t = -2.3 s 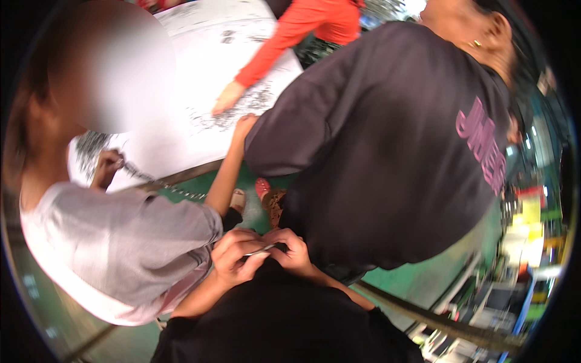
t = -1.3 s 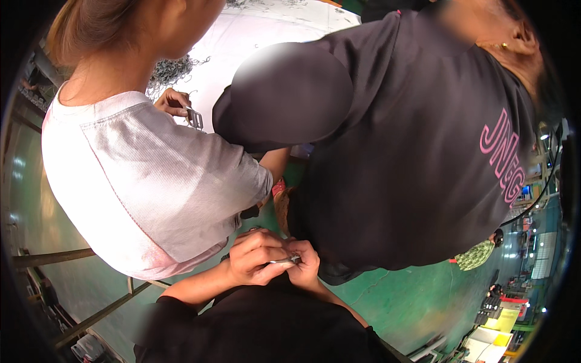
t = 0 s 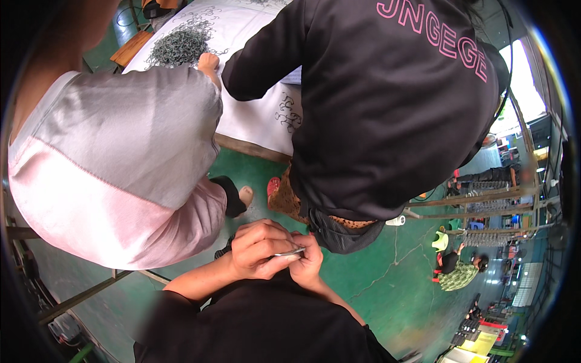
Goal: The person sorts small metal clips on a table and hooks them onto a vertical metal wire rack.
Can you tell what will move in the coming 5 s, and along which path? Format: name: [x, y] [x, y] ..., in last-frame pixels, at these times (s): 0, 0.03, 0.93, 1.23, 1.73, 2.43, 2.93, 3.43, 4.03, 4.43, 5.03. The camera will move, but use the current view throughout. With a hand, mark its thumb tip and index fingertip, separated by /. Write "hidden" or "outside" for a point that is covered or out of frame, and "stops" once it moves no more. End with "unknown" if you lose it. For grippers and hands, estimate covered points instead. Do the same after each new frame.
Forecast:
small bunch of metal buckle clips: [289, 253] [289, 253] [297, 254] [298, 252] [277, 234] [232, 198] [233, 180] [242, 165] [246, 161] [245, 152] [251, 133]
left hand: [296, 254]/[290, 246] [296, 254]/[289, 246] [298, 258]/[295, 251] [298, 257]/[295, 250] [281, 240]/[279, 234] [238, 194]/[232, 189] [242, 178]/[234, 172] [250, 163]/[244, 158] [252, 159]/[246, 155] [249, 151]/[242, 147] [250, 130]/[247, 125]
right hand: [279, 250]/[289, 241] [279, 249]/[289, 241] [285, 254]/[295, 245] [285, 252]/[296, 243] [279, 242]/[287, 234] [242, 206]/[245, 191] [267, 192]/[271, 173] [294, 203]/[297, 191] [299, 220]/[303, 211] [296, 221]/[299, 214] [299, 196]/[301, 191]

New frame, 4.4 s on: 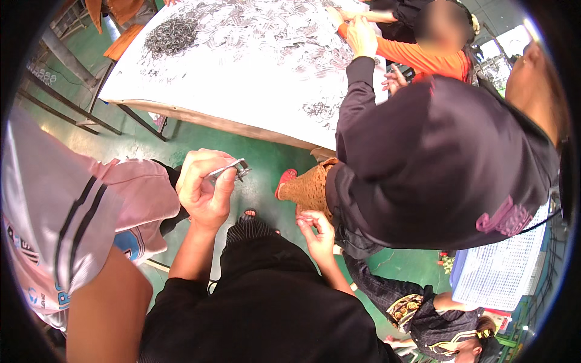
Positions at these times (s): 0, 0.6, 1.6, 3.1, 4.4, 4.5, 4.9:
small bunch of metal buckle clips: [231, 170] [237, 144] [309, 104] [411, 115] [411, 108] [410, 108] [404, 105]
small curved wire hook: hidden hidden [328, 95] [417, 112] hidden hidden hidden
left hand: [235, 168]/[227, 164] [236, 140]/[231, 134] [308, 106]/[304, 100] [406, 114]/[409, 108] [498, 128]/[499, 145] [500, 129]/[506, 147] [500, 128]/[509, 136]
right hand: [299, 223]/[302, 215] [302, 195]/[304, 190] [328, 95]/[329, 94] [419, 117]/[420, 112] [416, 106]/[418, 104] [416, 105]/[417, 103] [410, 103]/[411, 101]

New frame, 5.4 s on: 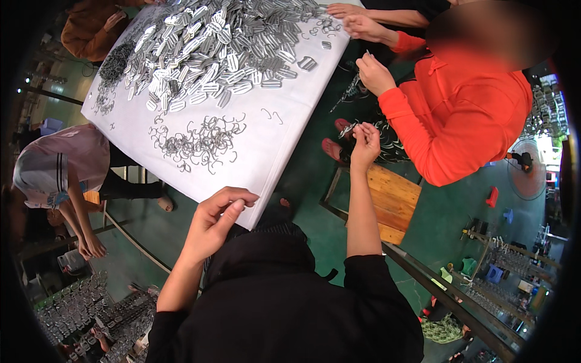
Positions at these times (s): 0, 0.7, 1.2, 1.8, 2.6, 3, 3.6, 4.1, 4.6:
small bunch of metal buckle clips: [348, 131] [352, 137] [357, 141] [353, 136] [332, 123] [327, 122] hidden hidden hidden
small curved wire hook: hidden hidden hidden [363, 131] [338, 114] [333, 117] hidden hidden hidden
chain of linked metal buckle clips: [350, 91] [350, 91] [350, 91] [350, 91] [320, 68] [333, 76] [365, 89] stops
left hand: [241, 202]/[254, 202] [239, 202]/[249, 200] [318, 125]/[318, 113] [341, 110]/[312, 69] [330, 105]/[340, 100] [325, 114]/[329, 99] [231, 173]/[236, 157] [216, 187]/[222, 175] [214, 188]/[220, 180]
right hand: [358, 127]/[364, 123] [363, 133]/[367, 131] [367, 139]/[373, 138] [364, 137]/[371, 134] [340, 120]/[346, 119] [335, 121]/[345, 117] [314, 97]/[318, 85] [329, 75]/[331, 66] [297, 38]/[310, 42]

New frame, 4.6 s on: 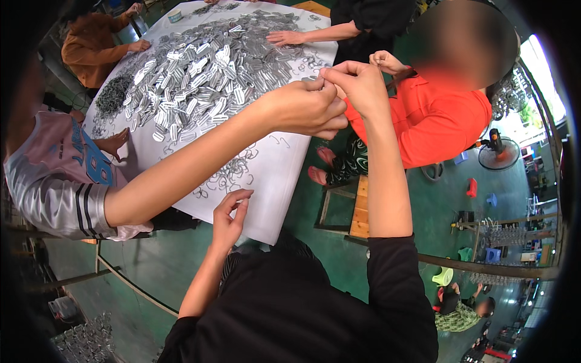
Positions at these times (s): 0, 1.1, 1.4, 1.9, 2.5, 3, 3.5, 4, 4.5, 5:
small bunch of metal buckle clips: hidden [353, 164] [360, 159] [362, 155] hidden hidden [337, 188] [343, 171] [345, 168] [343, 166]
small curved wire hook: hidden [359, 150] [366, 149] hidden hidden hidden hidden [347, 168] [349, 166] [345, 163]
left hand: [246, 202]/[251, 194] [351, 148]/[355, 145] [362, 150]/[364, 146] [366, 147]/[363, 144] [242, 200]/[241, 187] [211, 248]/[211, 240] [311, 171]/[312, 159] [320, 184]/[317, 170] [315, 153]/[294, 141] [328, 142]/[325, 132]
right hand: [325, 73]/[329, 75] [362, 154]/[366, 156] [369, 155]/[372, 156] [369, 154]/[372, 151] [330, 140]/[329, 137] [312, 154]/[311, 145] [346, 177]/[348, 173] [349, 171]/[350, 170] [350, 170]/[352, 169] [346, 166]/[348, 164]

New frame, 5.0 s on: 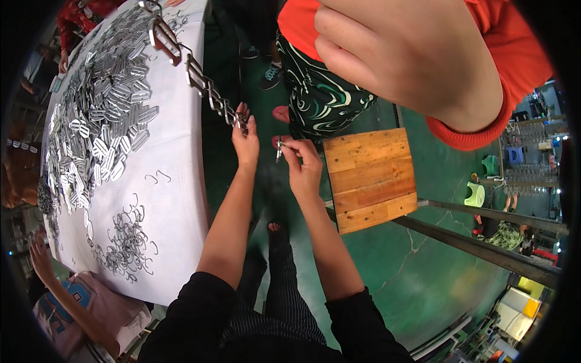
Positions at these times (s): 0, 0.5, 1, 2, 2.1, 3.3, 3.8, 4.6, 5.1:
small bunch of metal buckle clips: [279, 150] [252, 132] [243, 130] [251, 141] [253, 142] hidden hidden hidden hidden
small curved wire hook: [281, 143] [252, 126] [247, 129] hidden hidden hidden hidden hidden hidden
chain of linked metal buckle clips: [198, 77] [211, 94] [194, 108] [216, 107] [219, 105] hidden hidden hidden hidden
left hand: [252, 117]/[242, 104] [243, 126]/[247, 113] [245, 136]/[245, 125] [247, 144]/[236, 136] [247, 145]/[235, 137] [133, 339]/[134, 337] [130, 339]/[133, 342] [115, 282]/[113, 275] [123, 239]/[117, 230]
right hand: [285, 147]/[288, 143] [258, 129]/[260, 128] [254, 132]/[255, 129] [256, 138]/[259, 135] [258, 138]/[261, 134] [290, 292]/[291, 288] [302, 288]/[300, 286] [173, 181]/[170, 173] [152, 227]/[145, 206]

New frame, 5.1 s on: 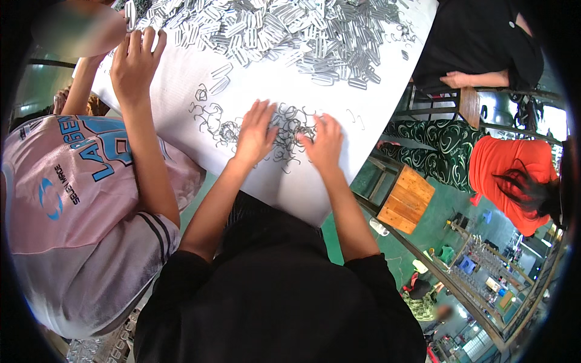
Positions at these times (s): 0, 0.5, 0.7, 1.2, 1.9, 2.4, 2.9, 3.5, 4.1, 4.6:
left hand: [270, 126]/[276, 116] [257, 130]/[266, 120] [277, 115]/[282, 106] [282, 110]/[289, 105] [274, 84]/[278, 71] [272, 98]/[275, 87] [366, 230]/[366, 230] [378, 338]/[376, 343] [397, 340]/[397, 339] [399, 353]/[398, 352]
right hand: [302, 136]/[315, 120] [286, 145]/[284, 139] [278, 154]/[280, 141] [284, 158]/[286, 149] [281, 150]/[285, 149] [285, 154]/[287, 150] [345, 251]/[345, 250] [310, 302]/[307, 300] [345, 321]/[345, 319] [369, 340]/[367, 339]

